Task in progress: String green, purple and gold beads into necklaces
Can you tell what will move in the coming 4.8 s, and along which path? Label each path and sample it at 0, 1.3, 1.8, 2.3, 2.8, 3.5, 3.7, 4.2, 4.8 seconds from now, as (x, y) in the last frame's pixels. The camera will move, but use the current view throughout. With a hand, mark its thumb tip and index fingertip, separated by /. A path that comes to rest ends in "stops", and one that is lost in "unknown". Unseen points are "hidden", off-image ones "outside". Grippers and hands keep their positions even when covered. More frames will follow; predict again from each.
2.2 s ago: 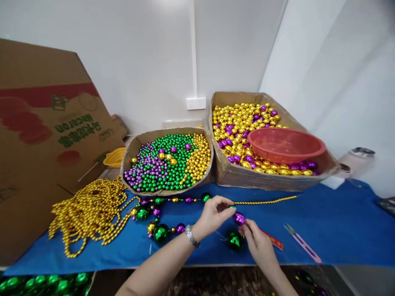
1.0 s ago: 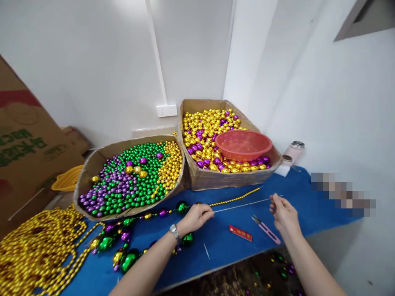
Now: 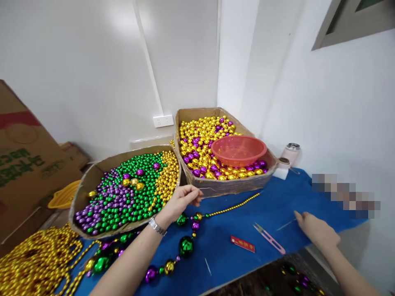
green, purple and gold bead necklace: (164, 240) (166, 248) (148, 265) (144, 268) (135, 278) (136, 275) (143, 271) (138, 262) (137, 268)
long beading needle: (288, 224) (295, 232) stops
white thread: (213, 191) (210, 206) (211, 211) (211, 216) (211, 206) (198, 212) (209, 213) (240, 218) (240, 218)
left hand: (200, 191)/(203, 197) (197, 201)/(199, 206) (212, 227)/(211, 235) (209, 224)/(206, 228) (208, 206)/(208, 210) (218, 242)/(215, 246) (224, 248)/(226, 247) (204, 228)/(204, 236) (199, 242)/(211, 231)

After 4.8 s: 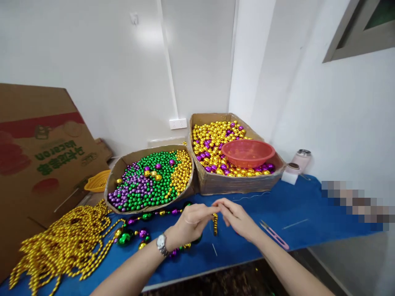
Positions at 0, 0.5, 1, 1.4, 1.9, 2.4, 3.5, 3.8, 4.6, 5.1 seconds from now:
green, purple and gold bead necklace: (164, 229) (164, 229) (165, 230) (166, 229) (167, 232) (167, 230) (173, 220) (166, 209) (175, 231) (178, 245)
left hand: (211, 217)/(221, 209) (207, 217)/(221, 208) (211, 215)/(219, 205) (209, 217)/(218, 209) (194, 212)/(195, 219) (200, 205)/(199, 215) (198, 167)/(197, 176) (184, 128)/(183, 142) (181, 160)/(176, 173) (202, 176)/(199, 187)
right hand: (219, 209)/(212, 212) (215, 212)/(216, 221) (221, 211)/(215, 210) (209, 223)/(211, 231) (213, 222)/(217, 232) (221, 219)/(223, 229) (209, 183)/(214, 191) (200, 147)/(212, 154) (202, 172)/(213, 178) (206, 195)/(219, 192)

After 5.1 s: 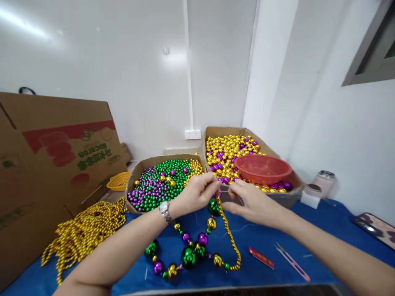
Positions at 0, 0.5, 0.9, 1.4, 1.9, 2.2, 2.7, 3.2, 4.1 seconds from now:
green, purple and gold bead necklace: (196, 243) (200, 241) (193, 244) (190, 246) (181, 242) (180, 243) (182, 242) stops
left hand: (221, 182)/(217, 192) (220, 178)/(219, 189) (219, 194)/(219, 204) (210, 199)/(208, 209) (210, 226)/(211, 235) (201, 220)/(202, 230) (199, 220)/(200, 222) (198, 223)/(199, 223) (199, 225)/(201, 234)
right hand: (222, 201)/(234, 201) (234, 201)/(234, 209) (227, 212)/(221, 200) (216, 238)/(211, 221) (212, 221)/(209, 222) (217, 215)/(212, 217) (208, 218)/(205, 224) (203, 215)/(203, 215) (210, 221)/(210, 228)

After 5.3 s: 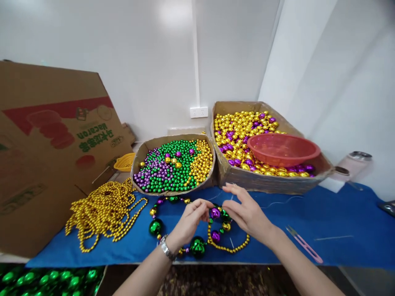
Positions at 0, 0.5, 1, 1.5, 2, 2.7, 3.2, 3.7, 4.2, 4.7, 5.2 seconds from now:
pink thread snips: (305, 244) (305, 244) (305, 244) (305, 244) (305, 244) (305, 244) (305, 244) (302, 239) (300, 235) (246, 222) (244, 225)
left hand: (206, 203)/(213, 208) (206, 203)/(209, 210) (211, 207)/(212, 214) (203, 206)/(203, 212) (198, 206)/(196, 214) (219, 203)/(222, 209) (222, 201)/(229, 202) (233, 228)/(244, 221) (231, 224)/(243, 213) (234, 225)/(243, 208) (236, 226)/(246, 209)
right hand: (226, 207)/(222, 208) (217, 209)/(210, 207) (208, 216)/(205, 214) (230, 209)/(228, 218) (243, 204)/(246, 214) (222, 209)/(225, 222) (224, 203)/(227, 215) (265, 183)/(258, 190) (296, 232)/(287, 229) (247, 224)/(243, 230) (248, 227)/(242, 228)

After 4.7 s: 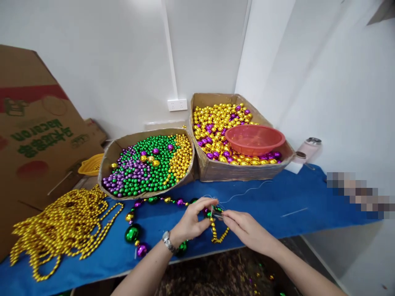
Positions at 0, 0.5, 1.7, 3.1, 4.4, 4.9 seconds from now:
pink thread snips: (222, 215) (221, 218) (265, 216) stops
red lighter: hidden hidden (229, 212) (224, 215) (252, 235) (252, 235)
left hand: (211, 219)/(219, 202) (213, 221)/(222, 202) (216, 221)/(217, 195) (213, 193)/(201, 158) unknown
right hand: (223, 217)/(220, 222) (224, 219)/(220, 221) (221, 210)/(231, 221) (221, 216)/(218, 204) unknown

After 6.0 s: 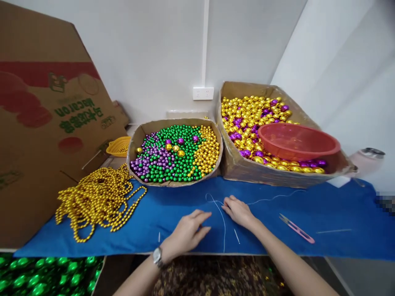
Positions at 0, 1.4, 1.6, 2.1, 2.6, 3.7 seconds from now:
white thread: (253, 202) (235, 199) (243, 202) (229, 205) (231, 201) (226, 204)
left hand: (210, 228)/(215, 213) (192, 202)/(193, 208) (195, 196)/(198, 201) (176, 203)/(180, 208) (173, 201)/(176, 205) (146, 191)/(145, 191)
right hand: (221, 206)/(225, 207) (261, 192)/(261, 192) (225, 207)/(219, 203) (205, 220)/(205, 226) (189, 219)/(186, 223) (196, 225)/(193, 227)

